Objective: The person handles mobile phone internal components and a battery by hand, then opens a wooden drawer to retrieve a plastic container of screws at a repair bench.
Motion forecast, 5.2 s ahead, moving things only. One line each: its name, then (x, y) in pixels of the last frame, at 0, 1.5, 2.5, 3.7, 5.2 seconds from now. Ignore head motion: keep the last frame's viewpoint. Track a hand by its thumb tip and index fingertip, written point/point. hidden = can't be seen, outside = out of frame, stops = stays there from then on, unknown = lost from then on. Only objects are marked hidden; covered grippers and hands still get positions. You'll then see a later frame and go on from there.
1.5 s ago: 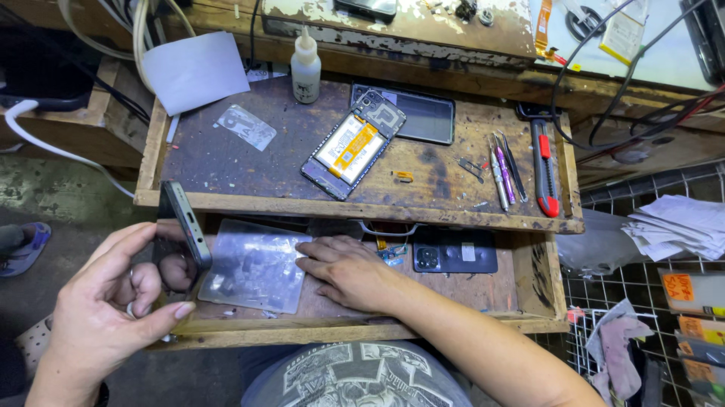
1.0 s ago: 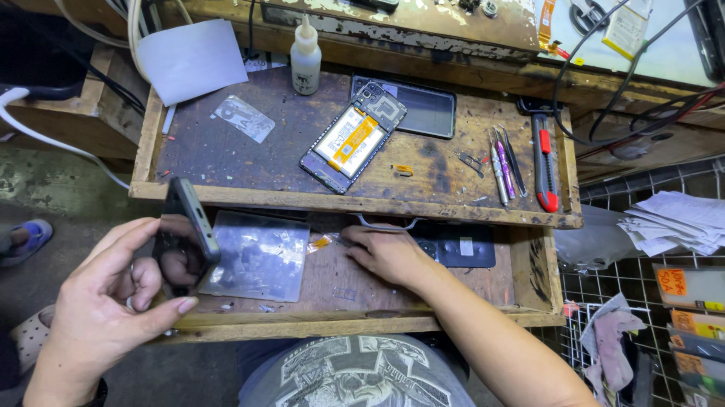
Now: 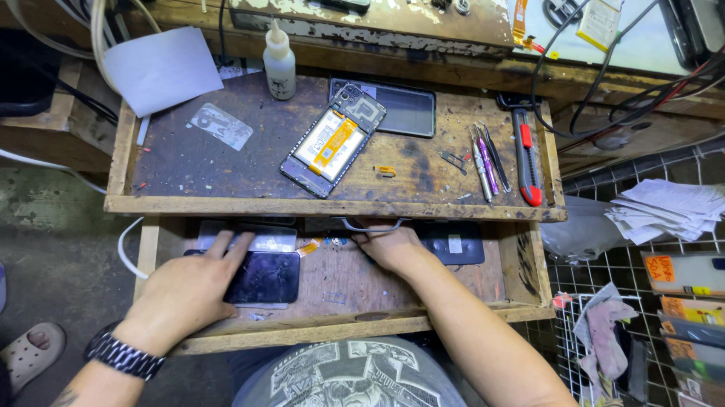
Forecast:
black smartphone: (247, 277) (246, 236) (250, 256) (237, 255) (237, 254)
dark blue phone back cover with white sticker: (451, 245) (451, 245) (451, 245) (441, 252) (444, 273)
white charging cable: (122, 243) (122, 243) (122, 243) (180, 262) (168, 263)
left hand: (228, 314)/(247, 230) (224, 284)/(230, 232) (252, 270)/(241, 247) (295, 288)/(293, 279) (289, 291)/(279, 277)
right hand: (356, 236)/(354, 211) (367, 228)/(358, 212) (370, 245)/(370, 239) (461, 261)/(459, 241) (474, 258)/(475, 256)

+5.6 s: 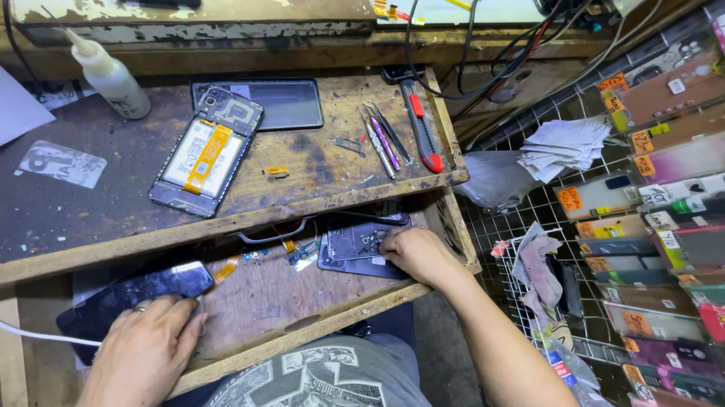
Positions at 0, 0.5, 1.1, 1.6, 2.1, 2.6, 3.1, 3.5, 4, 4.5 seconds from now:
small black phone component: (368, 241) (368, 241) (368, 241) (374, 231) (400, 226) (404, 218) (371, 237) hidden hidden hidden
white charging cable: (49, 337) (56, 339) (59, 339) (61, 338) (63, 340) (64, 338) (62, 336) (61, 339) (56, 337) (47, 338)
right hand: (389, 257)/(386, 253) (394, 244)/(388, 222) (393, 244)/(387, 217) (394, 243)/(390, 220) (413, 231)/(415, 215) (418, 225)/(421, 211) (388, 257)/(387, 231) (375, 219)/(373, 201) (366, 189)/(362, 171) (356, 176)/(356, 147)

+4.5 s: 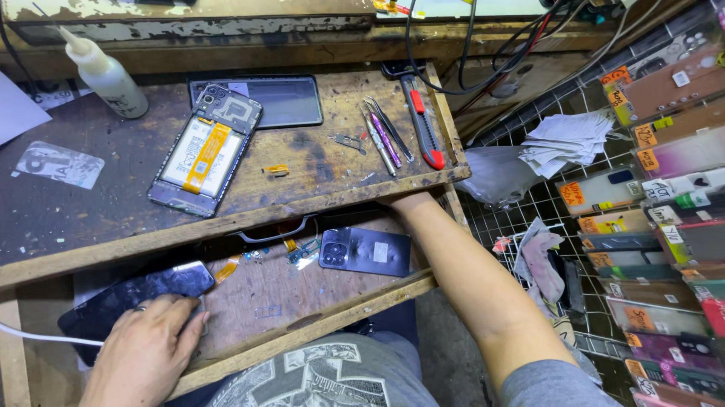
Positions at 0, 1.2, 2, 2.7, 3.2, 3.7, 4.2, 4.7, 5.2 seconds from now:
phone chassis with orange flex cable: hidden hidden (358, 228) (363, 237) (397, 224) (367, 241) (376, 221) (370, 213) (386, 222)
white charging cable: (50, 337) (46, 335) (55, 336) (62, 339) (67, 340) (66, 338) (60, 340) (65, 339) (70, 338)
right hand: (359, 173)/(359, 144) (369, 174)/(372, 140) (372, 246)/(368, 203) (379, 267)/(379, 210) (407, 252)/(412, 196) (385, 267)/(381, 212) (385, 246)/(391, 198) (377, 229)/(378, 191) (404, 249)/(408, 198)

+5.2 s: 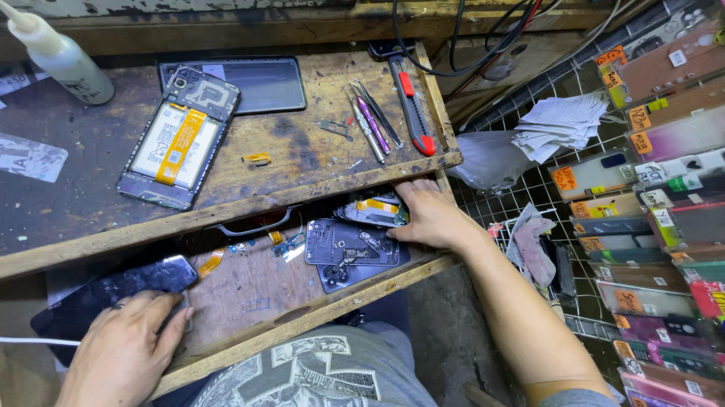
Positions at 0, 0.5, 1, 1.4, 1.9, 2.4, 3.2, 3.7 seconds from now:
dark blue phone back cover with white sticker: (361, 270) (361, 270) (361, 270) (361, 270) (361, 270) (350, 256) (363, 213) hidden
phone chassis with orange flex cable: (374, 210) (377, 212) (345, 242) (341, 228) hidden hidden hidden hidden
white charging cable: (40, 340) (40, 341) (41, 341) (38, 341) (36, 343) (40, 337) (26, 342) outside
right hand: (392, 237)/(396, 185) (393, 240)/(394, 180) (371, 267)/(354, 210) (367, 253)/(360, 208) (358, 206)/(357, 184) (377, 247)/(366, 225) (384, 201)/(387, 199) (367, 175)/(362, 160)

